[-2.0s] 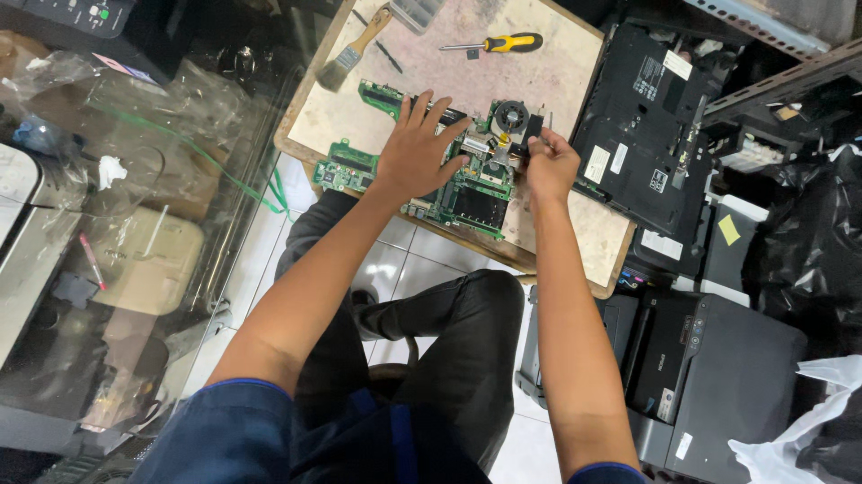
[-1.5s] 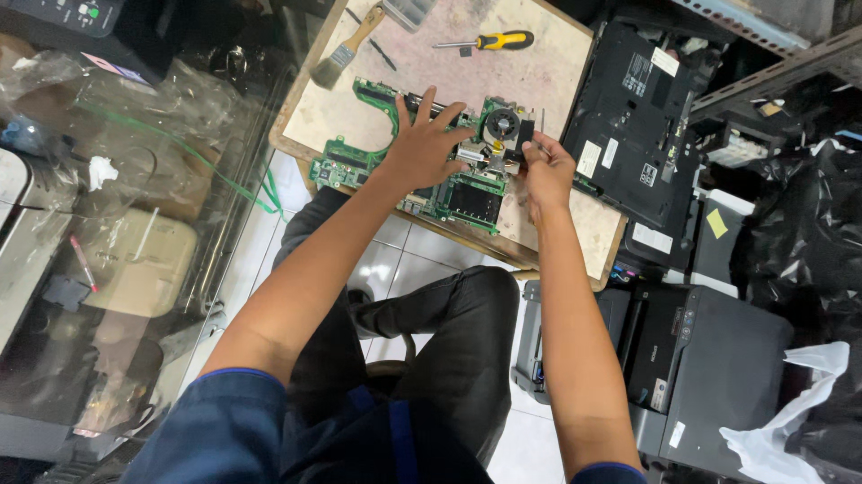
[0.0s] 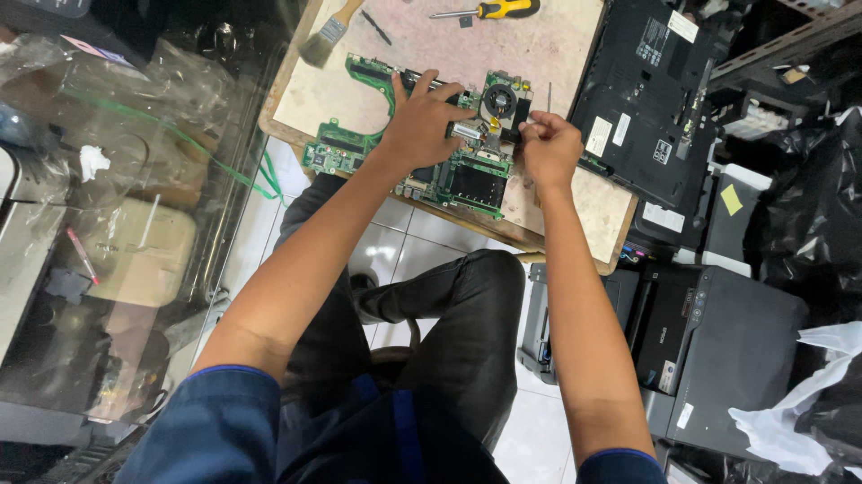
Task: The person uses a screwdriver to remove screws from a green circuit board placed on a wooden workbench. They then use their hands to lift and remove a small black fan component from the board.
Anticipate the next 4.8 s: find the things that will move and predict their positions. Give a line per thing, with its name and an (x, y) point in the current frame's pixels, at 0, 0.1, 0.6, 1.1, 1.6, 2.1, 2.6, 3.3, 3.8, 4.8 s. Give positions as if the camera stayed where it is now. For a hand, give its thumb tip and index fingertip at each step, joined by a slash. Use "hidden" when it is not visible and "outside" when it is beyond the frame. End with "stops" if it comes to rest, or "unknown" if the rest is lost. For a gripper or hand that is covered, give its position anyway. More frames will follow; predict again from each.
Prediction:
long yellow-handled screwdriver: (550, 100) (550, 100) (550, 100) (544, 157) (589, 152) (595, 132) (573, 132) (537, 128) (515, 122) (522, 105)
left hand: (461, 142)/(473, 117) (467, 145)/(473, 118) (477, 138)/(474, 118) (471, 125)/(476, 109) (468, 124)/(472, 91) (464, 131)/(485, 126) (474, 137)/(495, 139) (478, 139)/(495, 138) (476, 139)/(492, 140) (507, 133)/(483, 139)
right hand: (525, 123)/(530, 113) (531, 122)/(529, 116) (521, 147)/(515, 139) (540, 183)/(545, 163) (614, 151)/(619, 139) (625, 109)/(642, 119) (587, 114)/(600, 123) (554, 111)/(567, 120) (536, 120)/(544, 111) (526, 77)/(571, 108)

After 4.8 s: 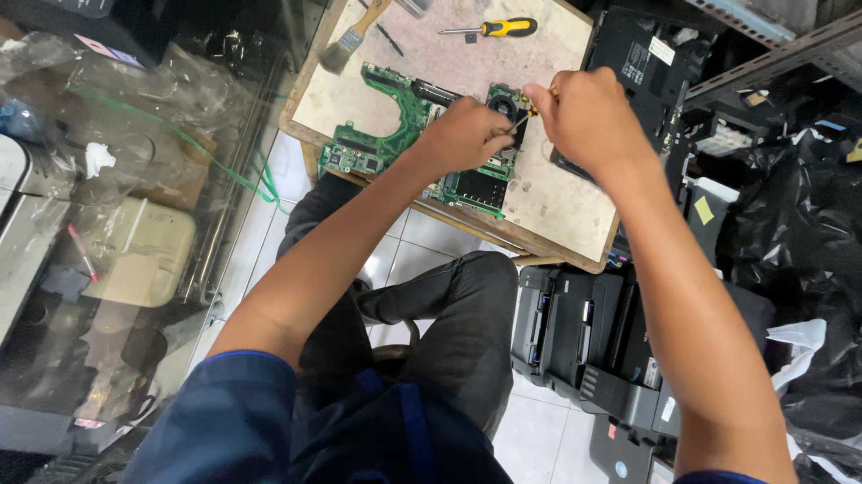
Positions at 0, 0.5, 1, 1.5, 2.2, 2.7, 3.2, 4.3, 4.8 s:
long yellow-handled screwdriver: (531, 112) (529, 120) (528, 106) (522, 104) (526, 112) (527, 112) (539, 114) (563, 130) (562, 130)
left hand: (508, 141)/(486, 145) (522, 138)/(518, 137) (510, 130)/(500, 143) (515, 137)/(498, 146) (524, 136)/(515, 136) (510, 129)/(501, 147) (512, 142)/(504, 149) (510, 162)/(511, 164) (511, 162)/(511, 165)
right hand: (530, 89)/(569, 117) (533, 94)/(549, 102) (535, 107)/(533, 95) (542, 103)/(528, 94) (534, 95)/(535, 106) (526, 99)/(535, 100) (529, 107)/(544, 118) (567, 110)/(579, 121) (565, 111)/(577, 122)

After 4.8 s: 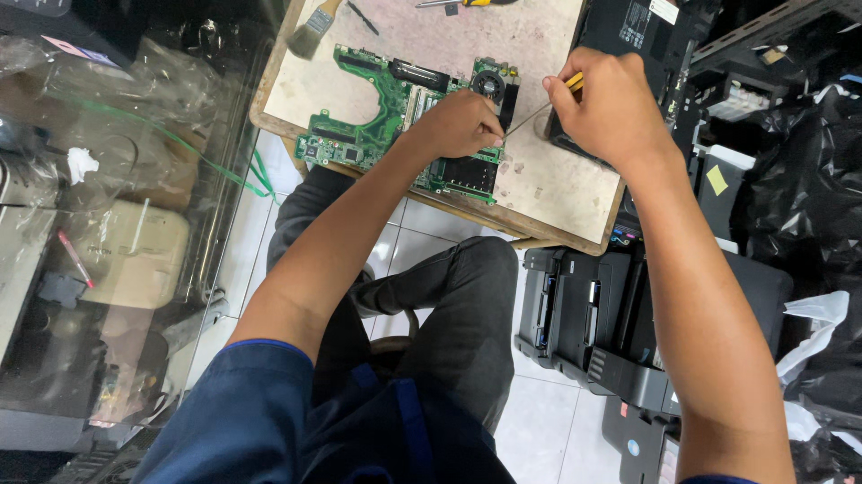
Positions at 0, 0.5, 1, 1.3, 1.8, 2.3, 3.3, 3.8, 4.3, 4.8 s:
long yellow-handled screwdriver: (548, 104) (550, 97) (548, 106) (545, 106) (558, 82) (553, 89) (541, 112) (545, 111) (553, 118) (528, 42)
left hand: (499, 142)/(500, 145) (528, 127)/(527, 123) (538, 132)/(520, 129) (536, 128)/(511, 126) (535, 118)/(527, 117) (536, 115)/(519, 123) (532, 121)/(528, 130) (533, 131)/(539, 126) (538, 132)/(542, 128) (500, 83)/(503, 83)
right hand: (550, 82)/(565, 94) (540, 71)/(566, 92) (556, 70)/(576, 80) (548, 86)/(581, 91) (549, 76)/(580, 100) (549, 104)/(555, 57) (551, 100)/(549, 102) (556, 120)/(552, 108) (553, 89)/(587, 121) (528, 25)/(534, 31)

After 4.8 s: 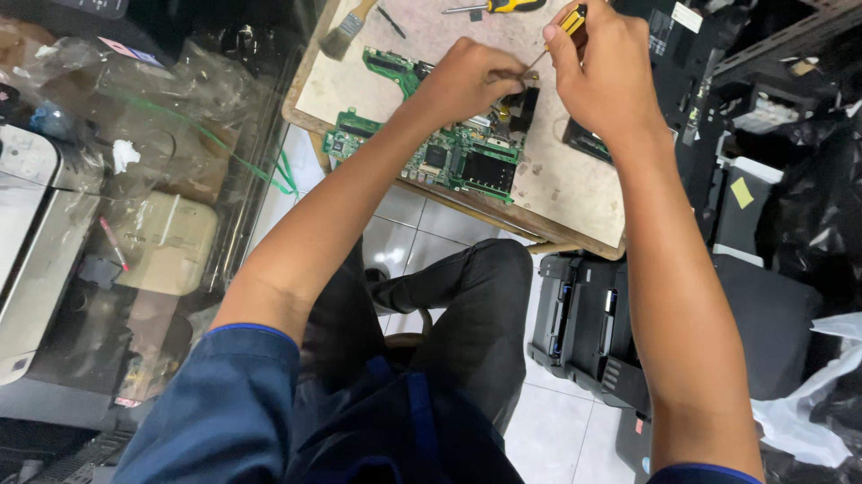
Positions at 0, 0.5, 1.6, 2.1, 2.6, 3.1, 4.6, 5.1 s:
long yellow-handled screwdriver: (550, 46) (536, 53) (517, 41) (519, 42) (499, 23) (519, 30) (531, 37) (550, 52)
left hand: (521, 86)/(524, 87) (495, 106)/(497, 104) (479, 90)/(483, 88) (480, 92)/(484, 89) (484, 73)/(490, 84) (509, 66)/(499, 80) (512, 64)/(506, 74) (523, 73)/(515, 87)
right hand: (550, 29)/(556, 35) (535, 38)/(543, 41) (519, 23)/(525, 24) (513, 24)/(535, 31) (505, 34)/outside (515, 40)/(525, 16) (532, 45)/(524, 21) (562, 54)/(558, 55)

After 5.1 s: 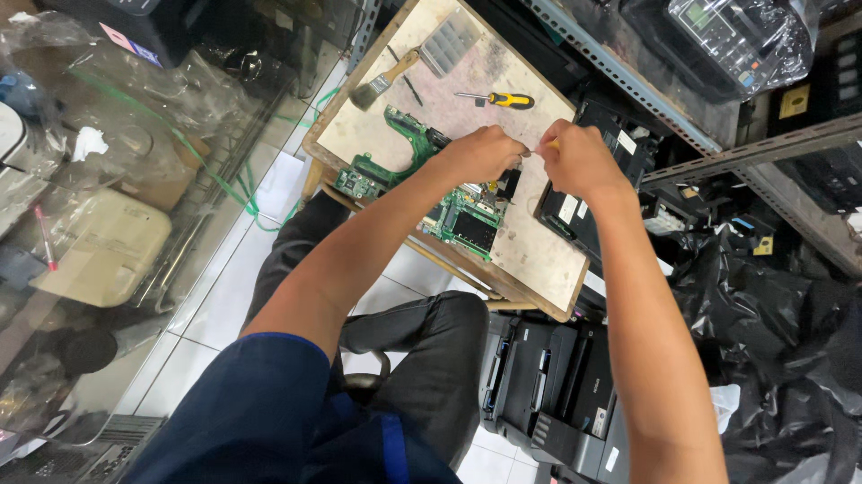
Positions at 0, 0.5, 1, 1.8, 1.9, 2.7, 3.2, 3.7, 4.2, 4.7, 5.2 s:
long yellow-handled screwdriver: (543, 147) (529, 132) (531, 135) (528, 123) (530, 137) (582, 193) (592, 207) (611, 252) (617, 268) (610, 269) (606, 271)
left hand: (519, 157)/(510, 166) (511, 150)/(507, 160) (522, 142)/(524, 143) (508, 141)/(512, 145) (488, 128)/(494, 118) (424, 103)/(426, 86) (461, 121)/(462, 122) (492, 190)/(496, 146) (489, 212)/(498, 170) (486, 215)/(495, 177) (488, 222)/(499, 184)
right hand: (553, 150)/(548, 150) (534, 131)/(533, 130) (538, 139)/(538, 130) (520, 117)/(557, 140) (536, 128)/(549, 144) (604, 202)/(603, 202) (616, 222)/(615, 217) (647, 271)/(641, 262) (657, 291)/(651, 279) (650, 291)/(645, 278) (644, 291)/(643, 282)

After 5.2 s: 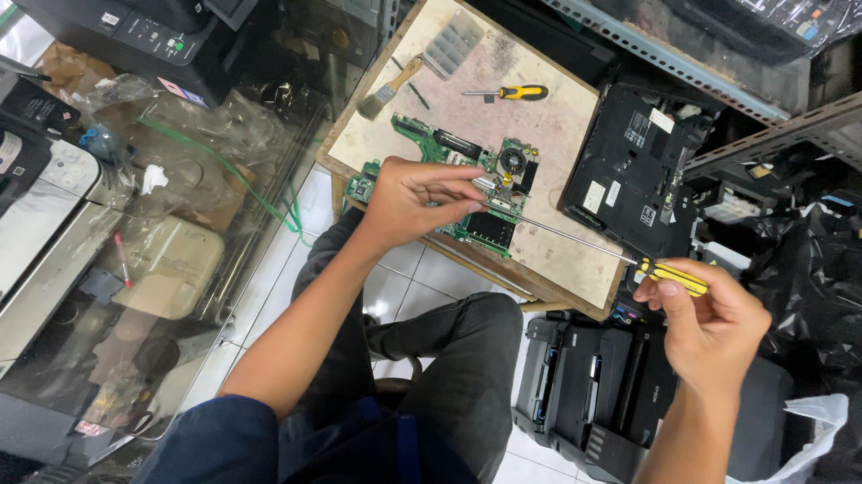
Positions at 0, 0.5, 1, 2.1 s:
long yellow-handled screwdriver: (620, 257) (612, 253) (549, 251) (550, 249)
left hand: (477, 212)/(482, 171) (482, 212)/(491, 195) (478, 217)/(485, 194) (493, 206)/(519, 188)
right hand: (664, 275)/(663, 266) (660, 266)/(650, 268) (586, 262)/(572, 263) (584, 263)/(571, 260)

